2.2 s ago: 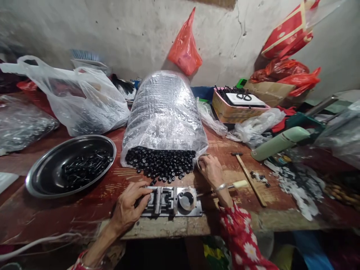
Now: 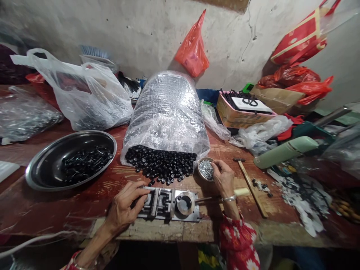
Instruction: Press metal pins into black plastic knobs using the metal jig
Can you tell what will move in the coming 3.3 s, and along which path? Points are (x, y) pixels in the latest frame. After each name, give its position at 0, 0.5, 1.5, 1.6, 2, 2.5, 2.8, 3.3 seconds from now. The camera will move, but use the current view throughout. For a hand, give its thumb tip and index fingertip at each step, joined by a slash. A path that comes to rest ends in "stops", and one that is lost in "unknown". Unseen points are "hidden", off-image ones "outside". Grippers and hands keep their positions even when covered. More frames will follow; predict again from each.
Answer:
silver metal pin: (212, 164) (197, 175) (162, 204) (162, 205) (165, 205) hidden hidden hidden
left hand: (143, 196)/(149, 192) (149, 195)/(153, 187) (159, 204)/(162, 205) (159, 205)/(161, 202) (162, 208)/(163, 206) (150, 198)/(156, 200) (153, 196)/(156, 198) (150, 196)/(156, 195)
right hand: (213, 163)/(212, 165) (204, 174)/(202, 177) (167, 203)/(165, 208) (167, 204)/(165, 208) (171, 205)/(169, 206) (210, 171)/(209, 172) (208, 173)/(208, 173) (212, 173)/(212, 173)

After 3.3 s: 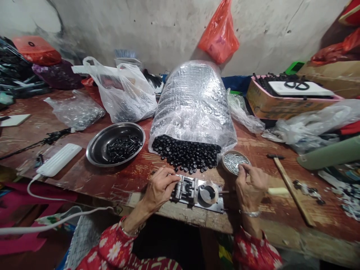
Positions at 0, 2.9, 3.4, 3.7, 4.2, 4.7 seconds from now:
metal jig lever with cream handle: (268, 192) hidden hidden hidden (247, 220) (254, 219)
black knobs fitted with pins: hidden (169, 183) (169, 183) (173, 185) (175, 185) (138, 151)
left hand: (175, 180)/(181, 181) (176, 205)/(173, 172) (171, 192)/(173, 174) (171, 190)/(175, 186) (172, 187)/(174, 187) (141, 154)/(142, 155)

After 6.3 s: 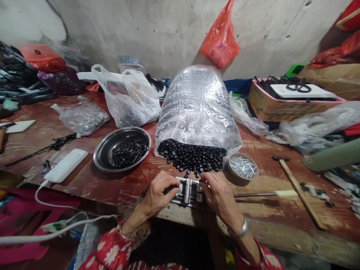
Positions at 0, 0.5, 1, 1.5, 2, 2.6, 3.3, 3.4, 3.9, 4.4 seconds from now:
black plastic knob: (200, 184) (196, 197) (196, 199) hidden hidden hidden hidden hidden hidden hidden
black plastic knob: hidden hidden hidden (186, 173) (182, 173) (177, 178) (175, 183) stops
black plastic knob: hidden hidden hidden (191, 174) (192, 171) (194, 173) (201, 186) (201, 186) (195, 186) (194, 187)
left hand: (178, 187)/(180, 185) (176, 193)/(179, 190) (176, 192)/(179, 191) (183, 175)/(185, 177) (183, 175)/(186, 174) (178, 180)/(180, 177) (177, 185)/(179, 183) stops
right hand: (202, 182)/(201, 183) (200, 198)/(196, 198) (200, 198)/(196, 197) (195, 174)/(191, 175) (195, 169)/(193, 172) (195, 172)/(194, 175) (205, 186)/(202, 189) (206, 187)/(200, 187) (202, 188)/(198, 190) (201, 187)/(195, 187)

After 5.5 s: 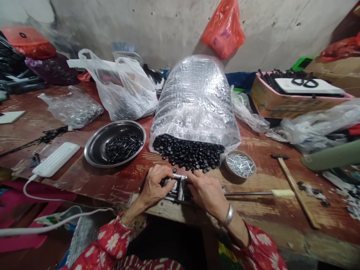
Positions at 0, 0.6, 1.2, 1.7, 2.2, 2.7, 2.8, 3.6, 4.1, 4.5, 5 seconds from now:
silver metal pin: hidden hidden hidden hidden hidden hidden hidden (243, 165) (242, 166) (191, 181) (185, 183)
right hand: (192, 185)/(190, 183) (194, 185)/(191, 184) (194, 185)/(191, 184) (191, 183)/(192, 185) (196, 182)/(196, 185) (239, 165)/(237, 169) (239, 164)/(237, 168) (243, 165)/(240, 167) (244, 167)/(242, 168) (199, 180)/(197, 183) (191, 184)/(187, 184)

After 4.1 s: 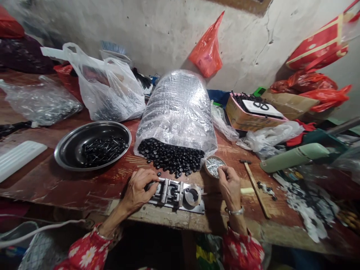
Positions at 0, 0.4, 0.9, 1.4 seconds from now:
silver metal pin: (218, 168) (175, 182) (169, 184) (172, 185)
right hand: (220, 169)/(218, 171) (183, 181)/(180, 185) (174, 186)/(170, 186) (174, 195)/(169, 196)

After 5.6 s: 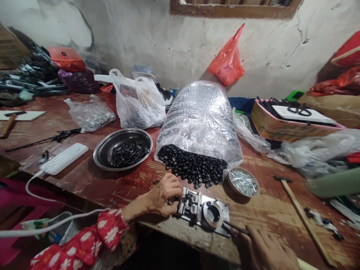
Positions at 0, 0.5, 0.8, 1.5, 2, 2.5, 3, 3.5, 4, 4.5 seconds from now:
metal jig lever with cream handle: hidden (273, 247) (271, 243) (264, 215) stops
black knobs fitted with pins: (173, 199) (168, 179) (135, 153) hidden hidden hidden hidden hidden hidden hidden
black plastic knob: hidden hidden hidden (181, 178) (178, 182) (173, 196) (172, 197) (172, 204) (173, 205) (172, 202)
black plastic knob: hidden hidden hidden hidden (195, 186) (202, 191) (203, 192) (193, 207) stops
left hand: (174, 203)/(180, 200) (167, 175)/(169, 176) (138, 151)/(138, 149) (182, 180)/(180, 181) (176, 183)/(183, 181) (172, 197)/(178, 196) (172, 198)/(178, 197) (171, 203)/(178, 200) stops

